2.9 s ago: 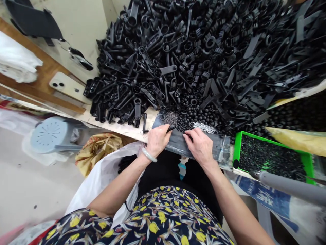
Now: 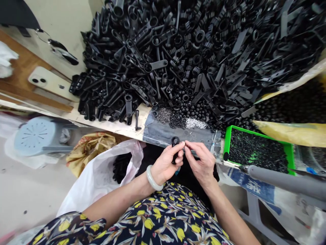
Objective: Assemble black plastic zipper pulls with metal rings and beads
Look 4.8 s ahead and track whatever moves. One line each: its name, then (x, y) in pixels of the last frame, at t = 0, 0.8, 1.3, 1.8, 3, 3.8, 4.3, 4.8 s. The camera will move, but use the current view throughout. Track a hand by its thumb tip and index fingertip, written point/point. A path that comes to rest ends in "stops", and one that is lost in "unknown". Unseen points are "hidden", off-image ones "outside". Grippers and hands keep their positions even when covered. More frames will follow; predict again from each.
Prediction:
left hand: (187, 143)/(181, 150) (190, 144)/(184, 151) (189, 144)/(185, 151) (182, 150)/(185, 148) (186, 146)/(182, 151) (186, 152)/(188, 152) (184, 151)/(186, 150) (184, 150)/(186, 148)
right hand: (187, 149)/(184, 142) (189, 149)/(187, 144) (189, 149)/(187, 145) (190, 149)/(188, 145) (184, 150)/(182, 147) (184, 152)/(181, 149) (184, 153)/(179, 148) (184, 154)/(178, 148)

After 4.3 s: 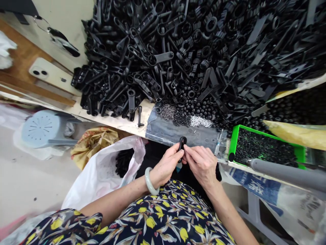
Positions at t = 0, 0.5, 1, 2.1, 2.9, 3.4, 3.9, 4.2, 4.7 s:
left hand: (189, 150)/(191, 149) (188, 149)/(191, 147) (186, 150)/(189, 147) (186, 149)/(190, 145) (186, 149)/(190, 145) (186, 148)/(190, 145) (186, 148)/(189, 145) (189, 153)/(189, 148) (182, 149)/(187, 147)
right hand: (188, 152)/(183, 147) (188, 153)/(182, 146) (187, 152)/(182, 147) (186, 151)/(184, 147) (186, 152)/(183, 146) (186, 149)/(184, 146) (187, 148)/(183, 146) (189, 148)/(184, 150) (187, 160)/(177, 147)

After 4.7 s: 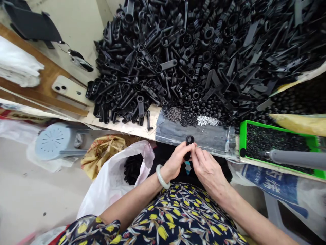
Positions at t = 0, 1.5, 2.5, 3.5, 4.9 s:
black plastic lever with ring end: (188, 146) (184, 137) (193, 128) (196, 137) (200, 142)
left hand: (194, 147)/(198, 145) (187, 137)/(185, 138) (198, 128)/(196, 128) (196, 135)/(197, 130) (201, 145)/(205, 139)
right hand: (199, 159)/(188, 146) (204, 144)/(200, 140) (233, 105)/(235, 104) (199, 144)/(196, 145) (189, 150)/(189, 153)

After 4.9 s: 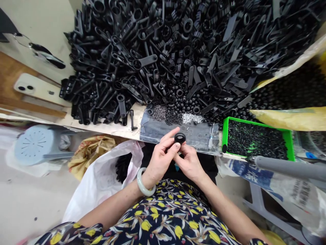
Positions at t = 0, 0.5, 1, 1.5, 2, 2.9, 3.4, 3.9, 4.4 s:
black plastic lever with ring end: (179, 142) (167, 147) (168, 133) (171, 134) (179, 134) (180, 133) (184, 134) (183, 133) (182, 135)
left hand: (180, 145)/(185, 138) (167, 148)/(177, 145) (151, 124)/(153, 123) (163, 121)/(164, 124) (181, 136)/(183, 135) (179, 136)/(182, 131) (183, 137)/(187, 133) stops
right hand: (170, 150)/(171, 153) (175, 153)/(167, 144) (178, 137)/(177, 133) (191, 131)/(187, 128) (188, 111)/(190, 110) (184, 135)/(183, 133) (189, 133)/(186, 132) (188, 129)/(186, 129) (188, 132)/(186, 133)

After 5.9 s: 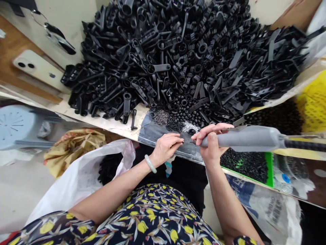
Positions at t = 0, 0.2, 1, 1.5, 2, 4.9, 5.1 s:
black plastic lever with ring end: (133, 120) (133, 120) (133, 120) (133, 120) (133, 120) (132, 119) (150, 133)
gray electric screwdriver: (242, 139) (234, 139) (230, 139) (229, 138) (228, 139) (244, 182) (244, 182)
left hand: (182, 144)/(184, 142) (182, 144)/(185, 142) (182, 143)/(185, 142) (181, 144)/(185, 142) (181, 144)/(185, 142) (135, 130)/(134, 133) (146, 144)/(145, 147)
right hand: (210, 130)/(212, 131) (204, 132)/(209, 131) (202, 131)/(207, 132) (203, 132)/(206, 131) (204, 135)/(207, 131) unknown

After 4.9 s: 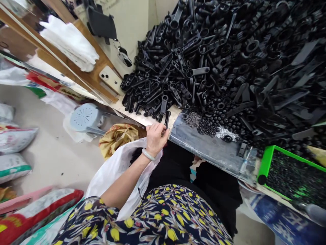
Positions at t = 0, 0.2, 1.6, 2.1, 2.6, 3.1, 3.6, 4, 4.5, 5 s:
black plastic lever with ring end: (167, 119) (184, 134) (207, 151) (207, 154) (205, 146) (190, 129) (197, 127) (198, 121) (206, 135) (207, 137)
left hand: (169, 130)/(167, 132) (180, 144)/(178, 147) (208, 159)/(208, 153) (208, 160)/(206, 158) (204, 152)/(199, 152) (190, 131)/(187, 135) (191, 130)/(193, 130) (201, 124)/(197, 129) (213, 136)/(208, 142) (214, 139)/(209, 144)

